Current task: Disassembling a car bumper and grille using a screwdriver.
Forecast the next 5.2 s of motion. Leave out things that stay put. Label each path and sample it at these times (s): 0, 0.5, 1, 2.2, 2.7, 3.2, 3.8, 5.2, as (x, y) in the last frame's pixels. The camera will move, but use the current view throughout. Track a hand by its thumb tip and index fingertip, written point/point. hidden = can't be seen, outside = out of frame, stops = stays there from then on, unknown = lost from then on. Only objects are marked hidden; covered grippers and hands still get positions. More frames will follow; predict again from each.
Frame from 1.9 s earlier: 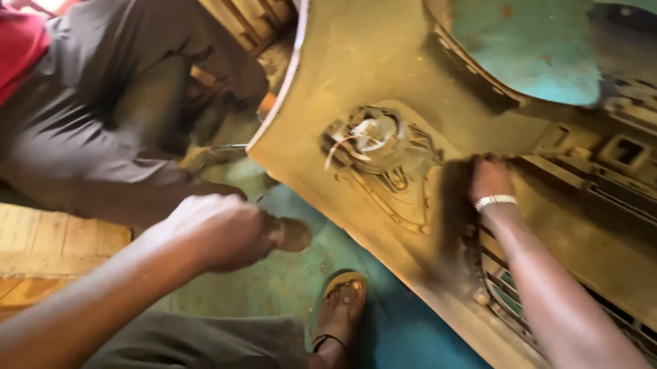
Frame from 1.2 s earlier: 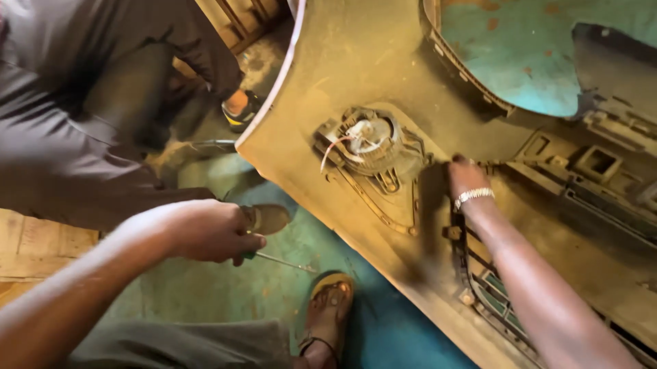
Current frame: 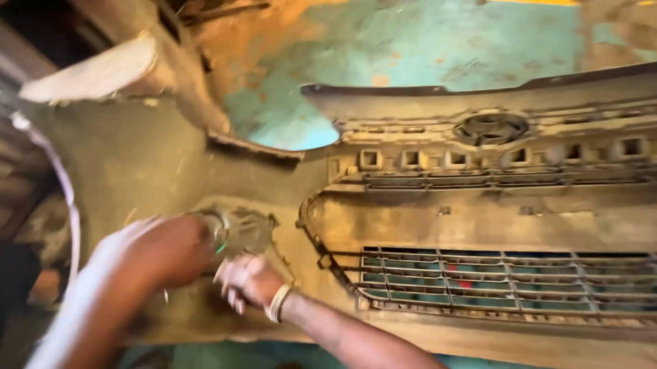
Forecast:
green-handled screwdriver: (219, 247) (402, 188) hidden (366, 107) (359, 122) (353, 109) (360, 99) hidden
left hand: (214, 249)/(206, 246) (361, 268)/(352, 242) (353, 296)/(349, 277) (408, 289)/(415, 265) (409, 290)/(415, 265) (410, 288)/(415, 265) (420, 287)/(420, 266) (405, 287)/(413, 263)
right hand: (226, 273)/(222, 280) (396, 183)/(389, 185) (472, 161)/(466, 154) (371, 116)/(359, 92) (373, 129)/(352, 114) (348, 93)/(347, 99) (358, 79)/(354, 84) (344, 82)/(340, 88)

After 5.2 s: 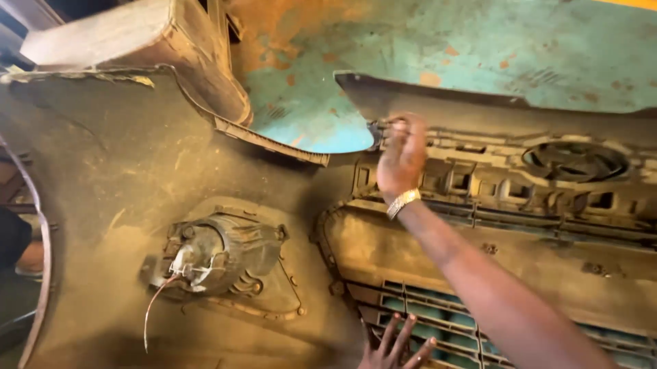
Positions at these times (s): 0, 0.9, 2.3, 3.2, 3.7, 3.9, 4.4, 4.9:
left hand: (416, 358)/(430, 335) (422, 359)/(426, 331) (409, 362)/(426, 335) (402, 365)/(421, 334) outside/(424, 333) outside/(423, 330) outside/(426, 331) outside/(426, 334)
right hand: (380, 125)/(373, 131) (366, 108)/(367, 116) (390, 165)/(400, 161) (380, 171)/(387, 163) (376, 162)/(383, 153) (372, 162)/(376, 155) (375, 151)/(382, 147) (372, 173)/(373, 159)

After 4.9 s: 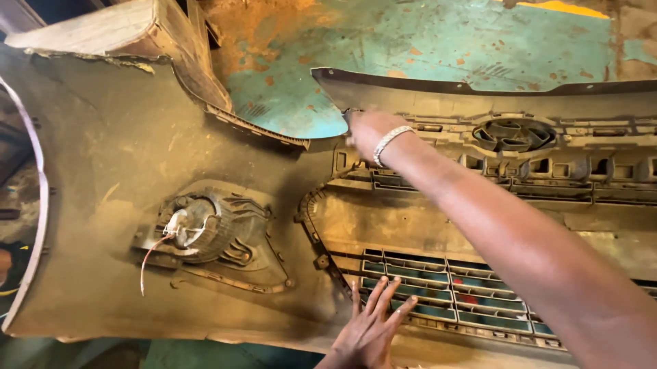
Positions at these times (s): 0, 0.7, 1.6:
left hand: (403, 358)/(410, 295) (361, 207)/(343, 192) (373, 159)/(365, 155)
right hand: (353, 149)/(353, 137) (364, 136)/(370, 119) (380, 155)/(363, 142)

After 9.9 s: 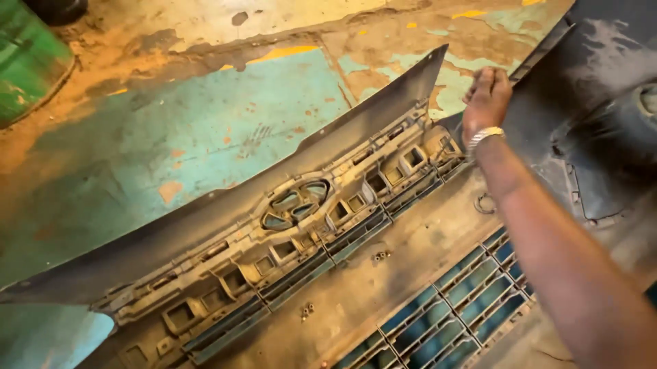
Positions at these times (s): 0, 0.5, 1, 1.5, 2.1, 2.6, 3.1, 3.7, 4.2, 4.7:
green-handled screwdriver: hidden (470, 106) (452, 121) (462, 120) (460, 122) (442, 114) (448, 112) (457, 113) (448, 111) hidden
right hand: (482, 62)/(475, 73) (454, 70)/(466, 92) (454, 116)/(464, 115) (458, 114)/(469, 120) (454, 115)/(463, 120) (446, 117)/(446, 108) (454, 110)/(452, 108) (468, 113)/(462, 109) (454, 115)/(450, 105) (466, 118)/(465, 108)

